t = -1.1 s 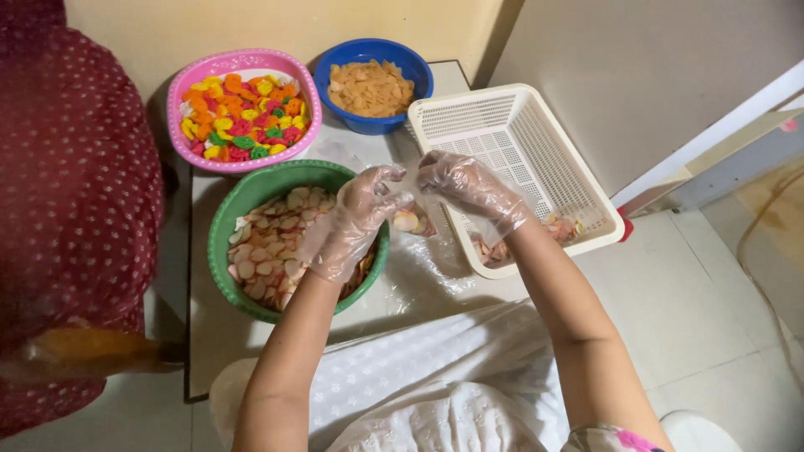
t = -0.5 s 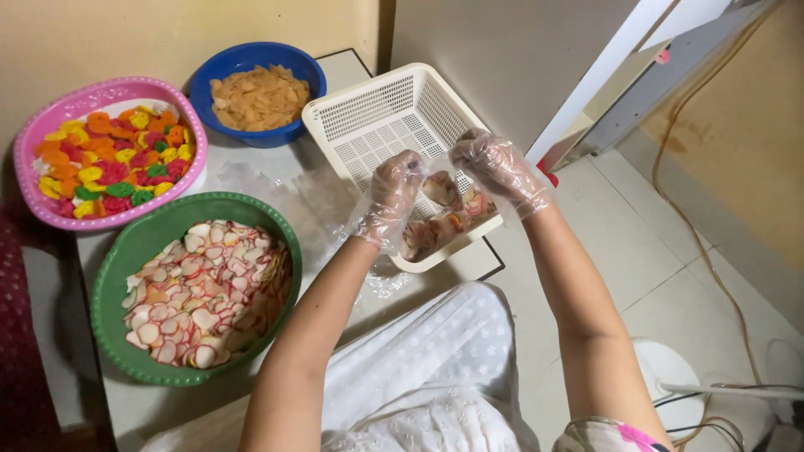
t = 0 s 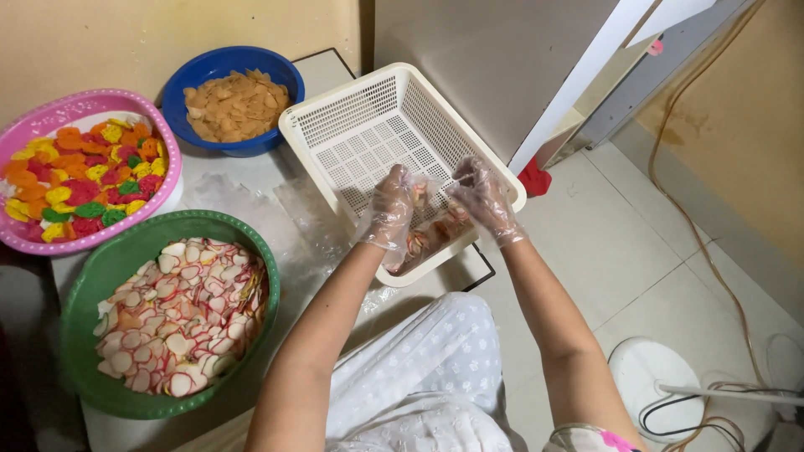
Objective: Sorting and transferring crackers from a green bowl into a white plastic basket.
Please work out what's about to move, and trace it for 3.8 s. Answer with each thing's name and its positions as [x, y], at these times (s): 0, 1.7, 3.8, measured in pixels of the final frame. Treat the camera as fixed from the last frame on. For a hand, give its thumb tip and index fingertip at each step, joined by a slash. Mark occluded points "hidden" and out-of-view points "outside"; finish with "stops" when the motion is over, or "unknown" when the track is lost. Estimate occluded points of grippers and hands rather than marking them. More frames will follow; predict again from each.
small clear bag of red-edged crackers: [426, 197] [453, 221] [450, 226]
left hand: [410, 185]/[412, 179] [448, 233]/[445, 221] [434, 198]/[439, 199]
right hand: [448, 194]/[453, 171] [466, 167]/[472, 168] [445, 184]/[453, 182]

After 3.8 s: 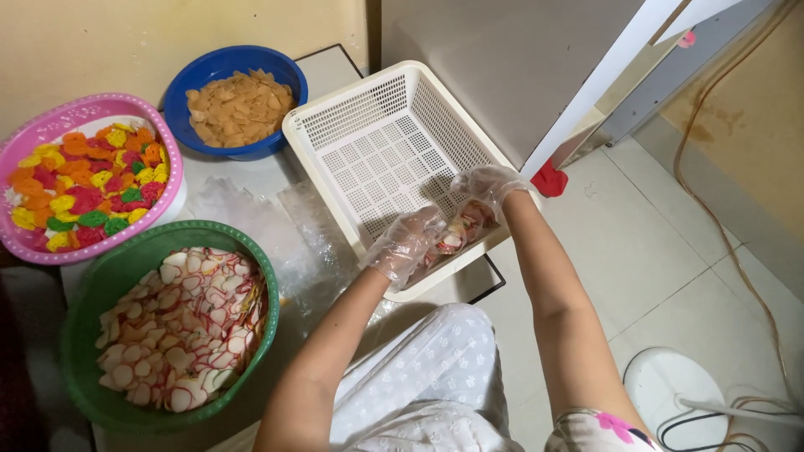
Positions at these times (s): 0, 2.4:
small clear bag of red-edged crackers: [454, 234] [470, 231]
left hand: [435, 213]/[441, 211] [174, 321]/[160, 304]
right hand: [448, 192]/[456, 189] [333, 222]/[341, 225]

